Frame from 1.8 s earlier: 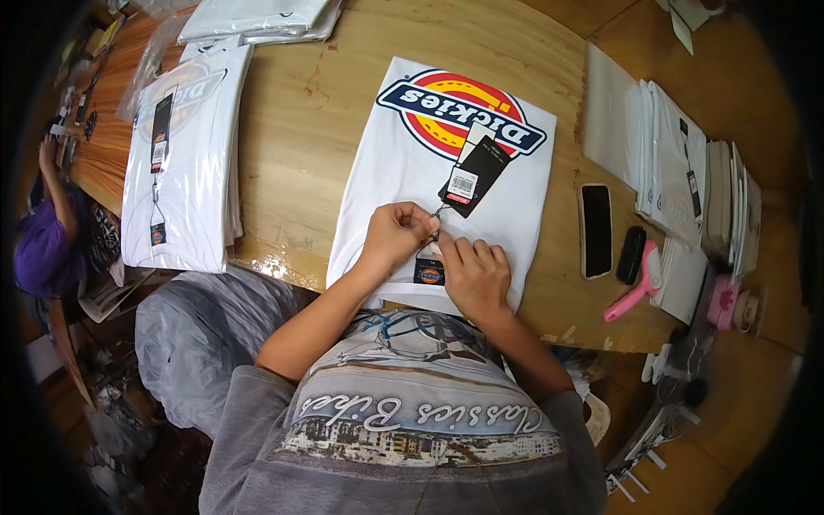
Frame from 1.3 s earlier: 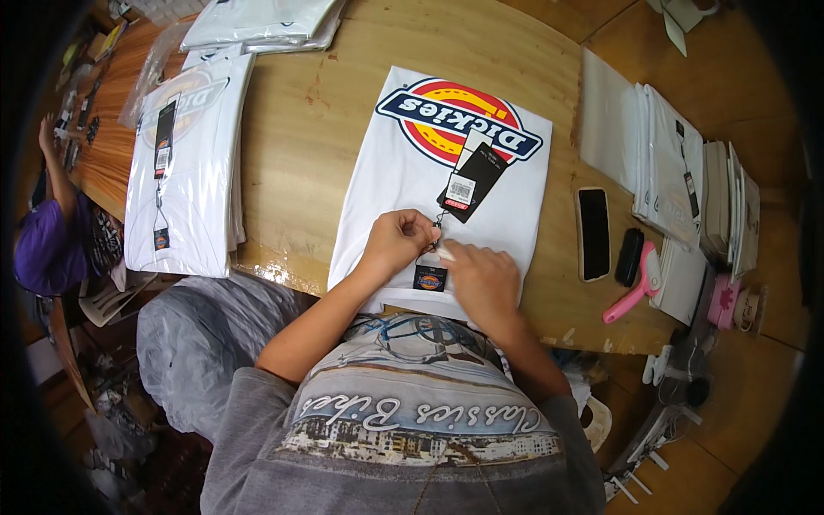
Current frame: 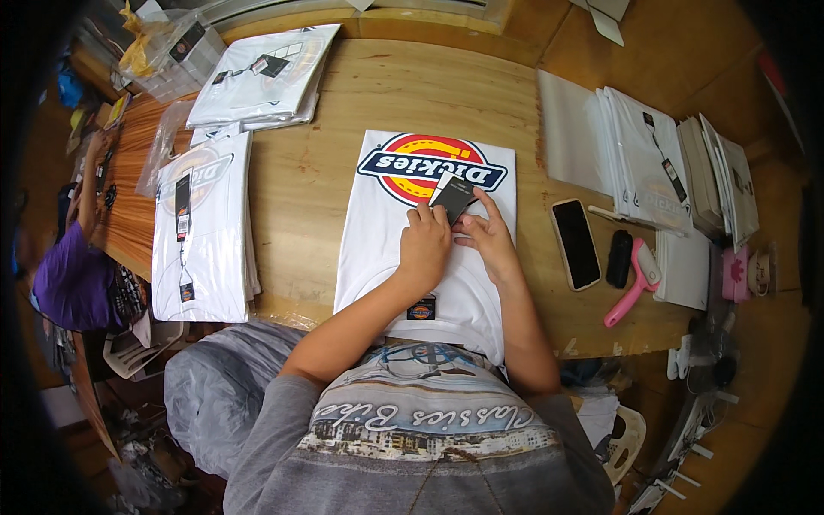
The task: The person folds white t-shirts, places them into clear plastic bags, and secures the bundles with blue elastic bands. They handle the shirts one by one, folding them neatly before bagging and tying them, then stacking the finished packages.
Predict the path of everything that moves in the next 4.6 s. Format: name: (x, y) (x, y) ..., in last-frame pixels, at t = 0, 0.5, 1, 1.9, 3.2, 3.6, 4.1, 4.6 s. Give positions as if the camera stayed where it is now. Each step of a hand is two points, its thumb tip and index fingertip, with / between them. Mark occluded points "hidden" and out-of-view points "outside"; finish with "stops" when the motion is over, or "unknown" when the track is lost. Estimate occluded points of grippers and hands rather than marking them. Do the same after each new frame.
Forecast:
black and white hang tags: (452, 197) (434, 192) (431, 192) stops
left hand: (441, 231)/(432, 219) (424, 216)/(432, 201) (431, 211)/(422, 197) (405, 212)/(396, 187) stops
right hand: (465, 217)/(476, 191) (449, 200)/(432, 174) (431, 185)/(450, 154) (666, 277)/(673, 276) (660, 287)/(663, 291) (659, 274)/(665, 278) (662, 275)/(663, 274) (667, 295)/(672, 288)

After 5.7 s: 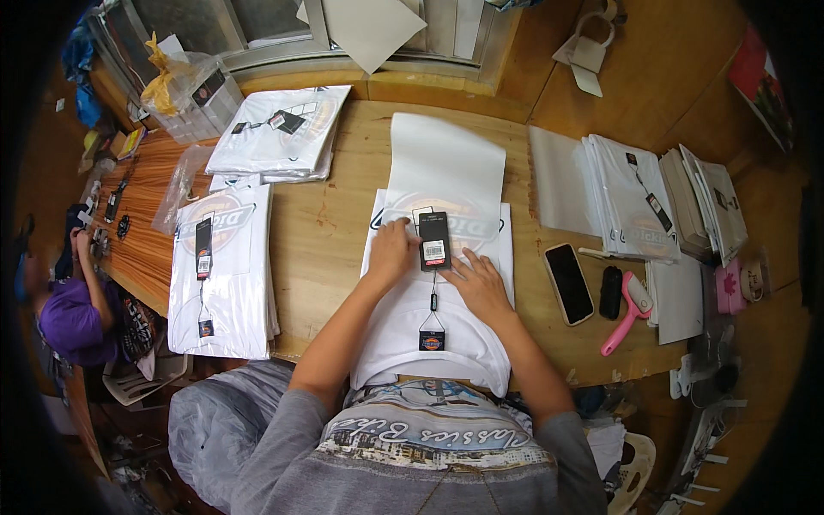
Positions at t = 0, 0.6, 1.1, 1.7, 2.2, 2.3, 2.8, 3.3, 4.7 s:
translucent paper sheet: (445, 180) (446, 207) (443, 204) (443, 203) (443, 198) (441, 202) (436, 230) stops
black smartphone: (568, 283) (568, 277) (448, 250) (434, 259) (441, 261) (441, 261) (439, 281) (439, 284) (439, 275)
left hand: (418, 241)/(404, 224) (403, 250)/(398, 220) (397, 246)/(396, 221) (388, 243)/(395, 226) (424, 206)/(424, 196) (418, 208)/(413, 196) (350, 230)/(372, 224) (375, 255)/(383, 246) (367, 363)/(348, 333)
right hand: (462, 280)/(444, 268) (557, 300)/(577, 267) (468, 275)/(457, 235) (451, 280)/(437, 248) (461, 215)/(458, 201) (465, 215)/(464, 202) (522, 246)/(493, 224) (503, 261)/(484, 247) (502, 357)/(526, 324)

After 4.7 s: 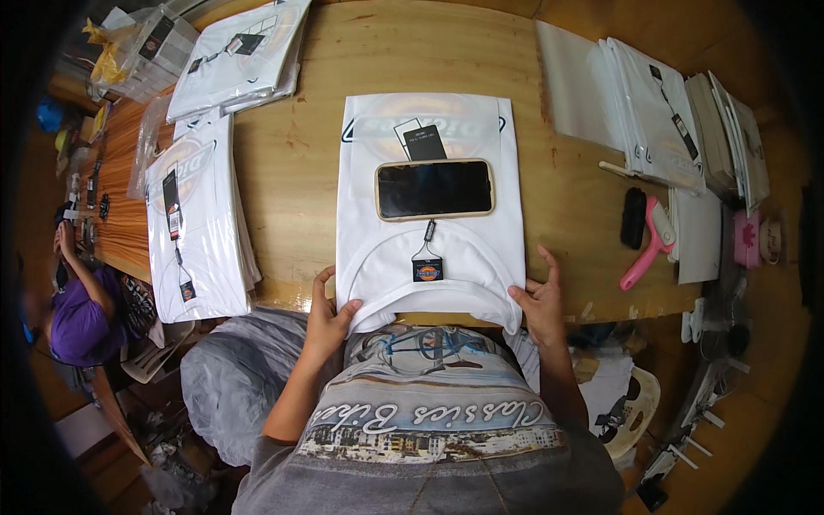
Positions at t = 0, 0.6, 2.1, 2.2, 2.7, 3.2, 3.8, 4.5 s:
clear plastic bag: hidden hidden (485, 120) (464, 142) (348, 58) outside (430, 21) (434, 61)
left hand: (359, 300)/(334, 267) (365, 327)/(340, 272) (498, 61)/(498, 86) (453, 41)/(449, 52) (188, 52)/outside unknown
right hand: (511, 286)/(539, 247) (509, 317)/(509, 268) (530, 102)/(525, 37) (519, 154)/(496, 110) (552, 58)/(514, 21) unknown

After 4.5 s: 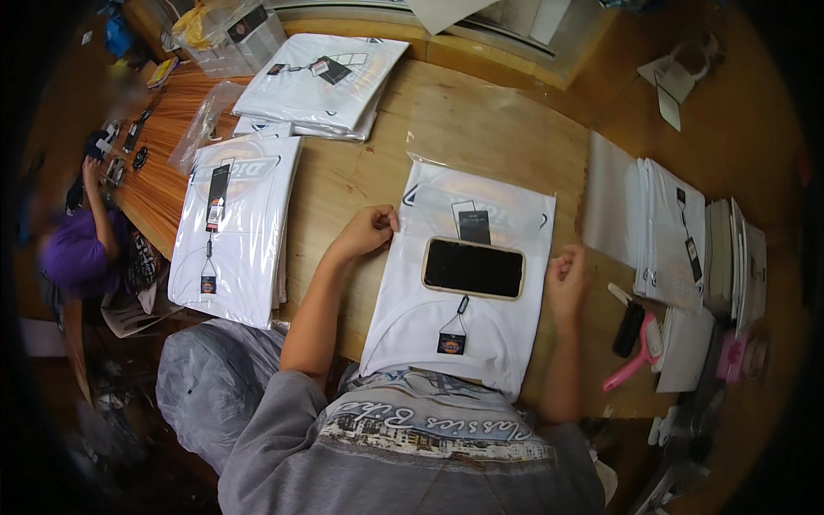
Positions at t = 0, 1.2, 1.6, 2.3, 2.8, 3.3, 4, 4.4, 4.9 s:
white Dickies t-shirt: (466, 277) (466, 277) (466, 277) (439, 258) (442, 287) (563, 151) (483, 222) stops
black and white hang tags: (474, 228) (474, 228) (474, 228) (422, 229) (416, 281) (510, 209) hidden hidden hidden
translucent paper sheet: (479, 209) (479, 209) (479, 209) (409, 222) hidden hidden hidden hidden hidden
clear plastic bag: (496, 154) (485, 185) (463, 276) (441, 265) (451, 295) (593, 165) (485, 220) (482, 218) (480, 227)
left hand: (390, 232)/(394, 231) (396, 223)/(392, 225) (361, 329)/(358, 333) (454, 394)/(465, 391) (523, 243)/(532, 215) outside (389, 277)/(383, 251) (392, 287)/(382, 252) (370, 295)/(372, 274)
right hand: (549, 266)/(556, 256) (544, 251)/(545, 247) (518, 378)/(520, 376) (544, 360)/(553, 345) (509, 354)/(530, 335) (724, 199)/(718, 185) (403, 309)/(407, 297) (392, 310)/(399, 306) (574, 473)/(575, 471)

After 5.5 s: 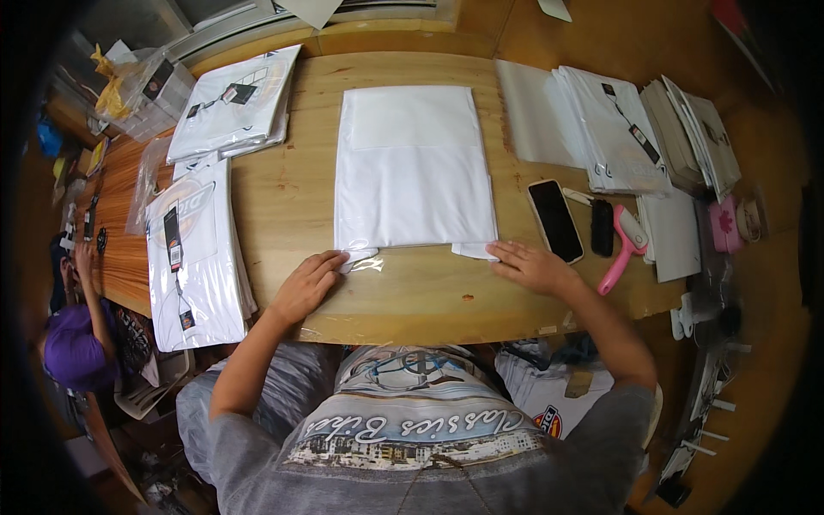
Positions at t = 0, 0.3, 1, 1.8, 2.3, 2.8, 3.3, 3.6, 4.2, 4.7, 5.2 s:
white Dickies t-shirt: (412, 167) (409, 170) (411, 171) (411, 163) (410, 212) (408, 206) (411, 211) (420, 232) (429, 237) (429, 237) (461, 314)
black and white hang tags: hidden hidden hidden hidden (457, 300) (436, 247) (437, 247) (452, 261) (462, 258) (464, 254) hidden
clear plastic bag: (412, 174) (410, 175) (412, 172) (411, 163) (408, 213) (408, 207) (411, 211) (420, 232) (429, 237) (429, 237) (461, 314)
bagged white t-shirt: (614, 130) (614, 130) (614, 130) (614, 130) (614, 130) (614, 130) (614, 130) (614, 130) (615, 131) (555, 165) (423, 220)
left hand: (333, 284)/(336, 274) (333, 262)/(330, 258) (330, 229)/(324, 226) (349, 243)/(351, 213) (290, 142)/(273, 143) (420, 184)/(406, 156) (418, 186)/(406, 158) (381, 224)/(371, 185) (363, 241)/(355, 204) (338, 207)/(359, 202) (358, 219)/(347, 197)
right hand: (513, 273)/(498, 263) (505, 260)/(504, 256) (509, 214)/(508, 205) (469, 245)/(484, 220) (589, 142)/(603, 122) (428, 174)/(440, 147) (427, 176)/(436, 152) (584, 173)/(584, 158) (603, 184)/(592, 162) (519, 217)/(508, 193) (558, 176)/(546, 156)

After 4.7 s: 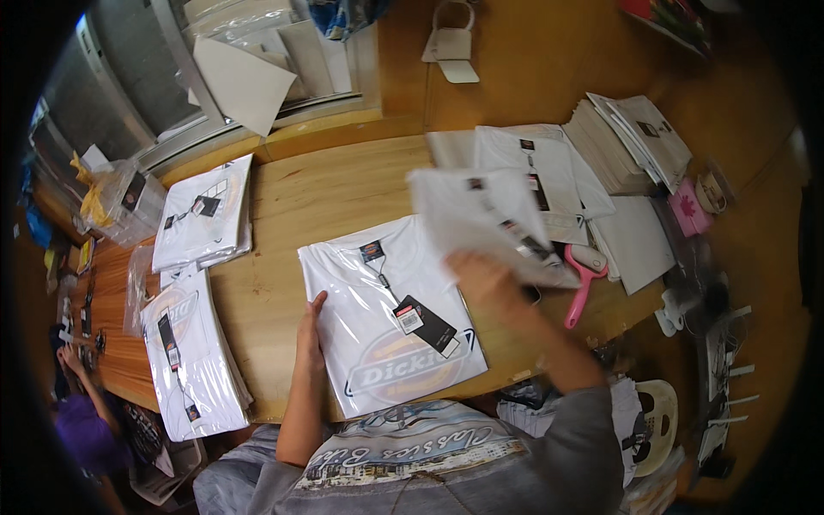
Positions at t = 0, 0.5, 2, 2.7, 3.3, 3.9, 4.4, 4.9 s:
white Dickies t-shirt: (393, 315) (437, 378) hidden hidden hidden hidden hidden hidden
clear plastic bag: (393, 315) (437, 378) hidden hidden hidden hidden hidden hidden
bagged white t-shirt: (489, 225) (386, 301) hidden hidden hidden hidden hidden hidden
bagged white t-shirt: hidden hidden (526, 156) (383, 312) (377, 324) (372, 315) (366, 309) (391, 354)
bagged white t-shirt: (191, 358) (191, 358) (191, 358) (191, 358) (191, 358) (191, 358) (184, 358) (327, 286)
left hand: (307, 303)/(326, 295) (327, 310)/(315, 292) (306, 304)/(316, 290) (311, 306)/(316, 300) (290, 332)/(278, 304) (310, 301)/(290, 298) (197, 351)/(195, 349) (213, 319)/(220, 302)
right hand: (465, 283)/(450, 264) (505, 229)/(489, 213) (516, 166)/(520, 168) (427, 288)/(430, 276) (451, 308)/(455, 262) (416, 289)/(419, 274) (414, 285)/(418, 272) (438, 264)/(421, 272)

